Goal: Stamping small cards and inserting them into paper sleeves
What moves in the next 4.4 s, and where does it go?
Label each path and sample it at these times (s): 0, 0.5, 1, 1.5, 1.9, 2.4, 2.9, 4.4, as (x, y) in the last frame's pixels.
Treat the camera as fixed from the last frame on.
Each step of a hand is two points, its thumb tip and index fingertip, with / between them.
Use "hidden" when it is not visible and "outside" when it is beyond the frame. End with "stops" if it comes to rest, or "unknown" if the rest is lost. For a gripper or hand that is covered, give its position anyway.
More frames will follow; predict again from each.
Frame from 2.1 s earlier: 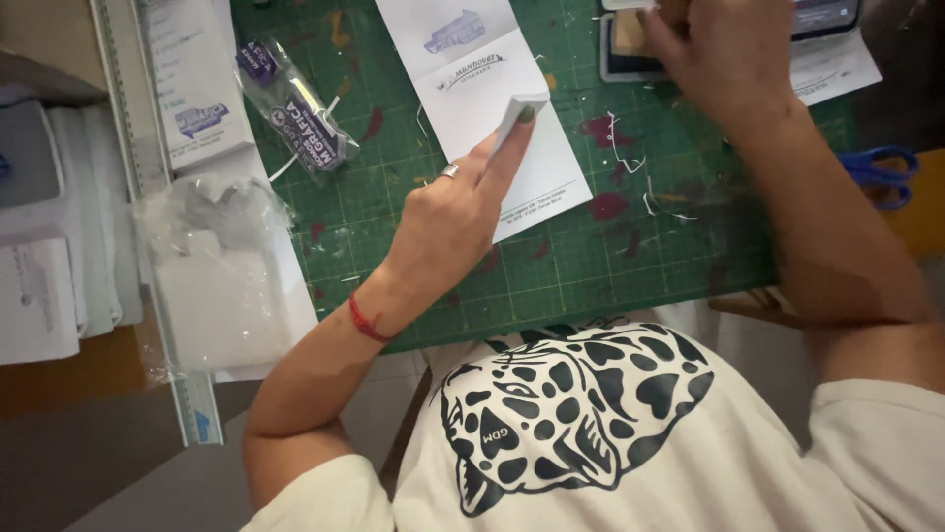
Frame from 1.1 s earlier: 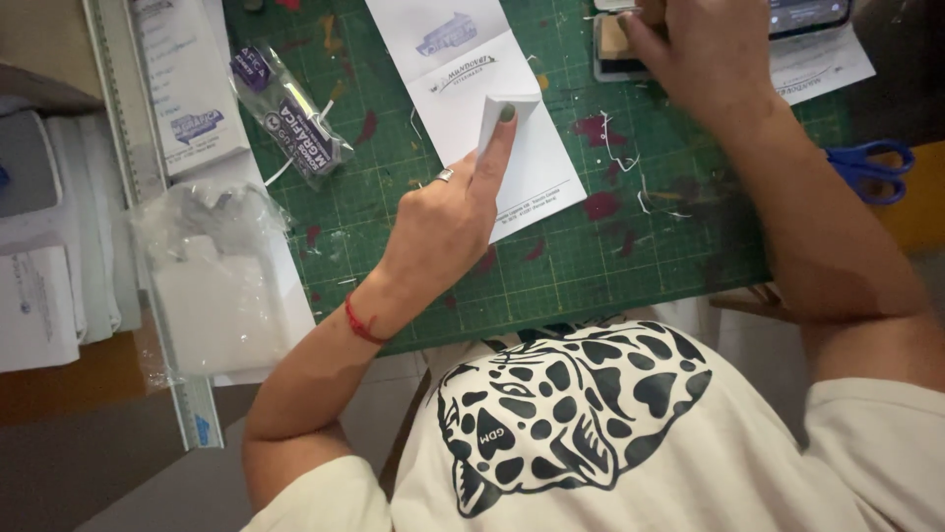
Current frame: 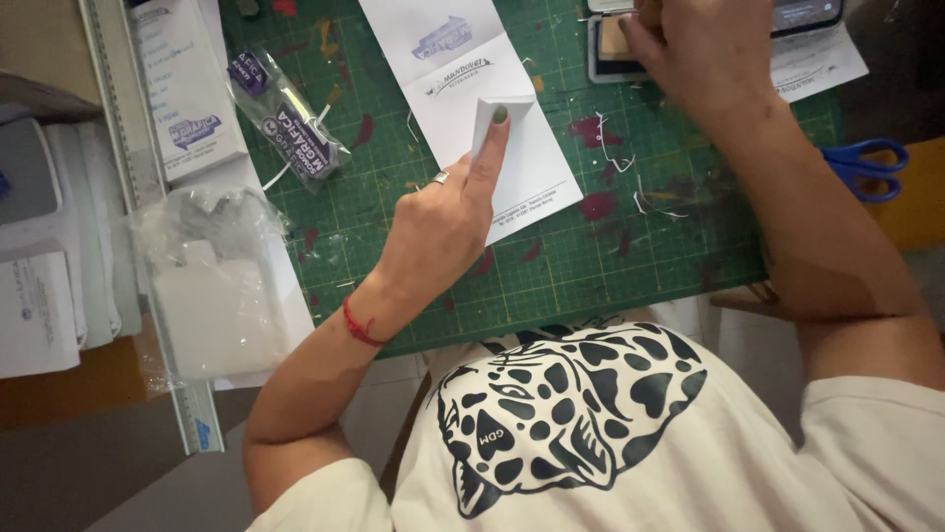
wooden rubber stamp: (619, 37) (619, 37) (619, 34) (614, 39) (613, 37) (616, 37) (622, 33) (519, 186)
left hand: (476, 177)/(499, 131) (479, 179)/(499, 131) (474, 177)/(499, 130) (472, 179)/(499, 131) (476, 179)/(498, 129) (481, 178)/(498, 129) (478, 177)/(496, 128) (471, 178)/(481, 116)
right hand: (630, 14)/(661, 35) (627, 19)/(659, 38) (632, 16)/(660, 30) (620, 22)/(653, 37) (623, 22)/(647, 35) (622, 23)/(648, 38) (632, 15)/(656, 33) (527, 168)/(540, 166)

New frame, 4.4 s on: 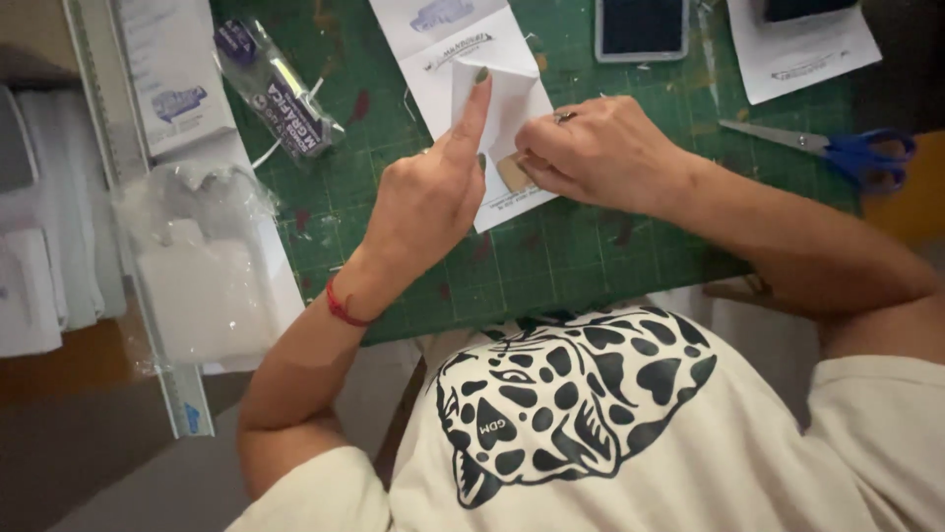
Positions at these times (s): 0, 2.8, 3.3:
wooden rubber stamp: (518, 171) (635, 17) (524, 168)
left hand: (470, 161)/(483, 96) (463, 161)/(497, 114) (472, 163)/(493, 108)
right hand: (527, 154)/(541, 151) (650, 4)/(680, 20) (531, 154)/(548, 143)

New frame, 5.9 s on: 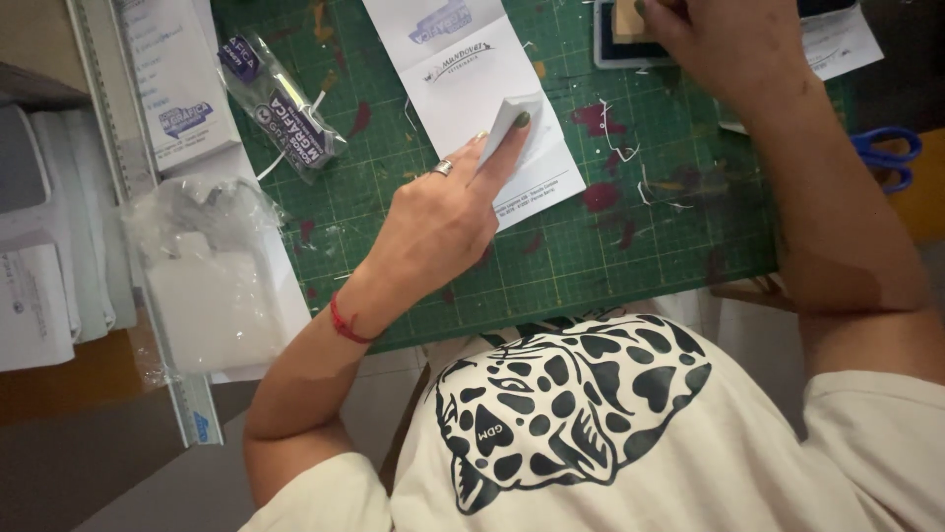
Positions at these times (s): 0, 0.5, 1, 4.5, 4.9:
left hand: (475, 190)/(518, 132) (457, 172)/(510, 126) (460, 171)/(499, 118) (439, 173)/(515, 119) (445, 176)/(510, 121)

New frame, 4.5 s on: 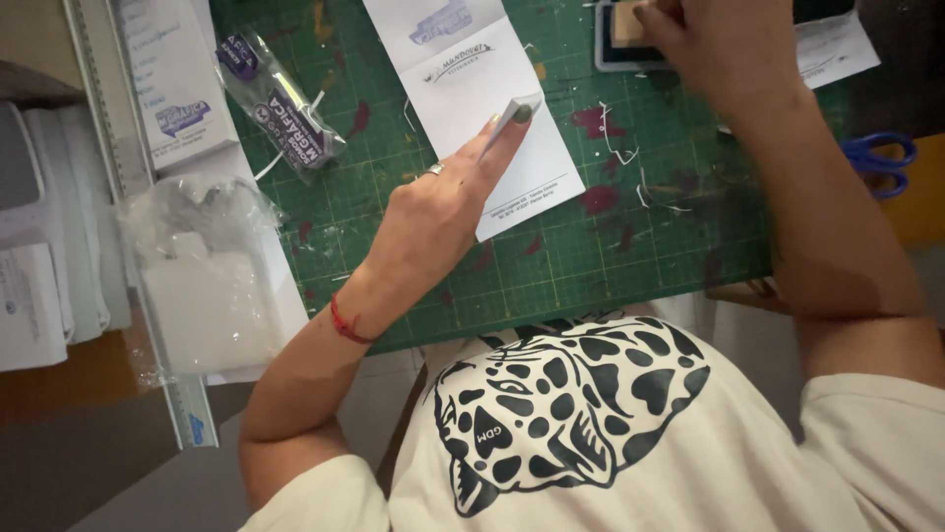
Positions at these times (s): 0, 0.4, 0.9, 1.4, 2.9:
wooden rubber stamp: (632, 22) (627, 32) (626, 29) (626, 26) (520, 179)

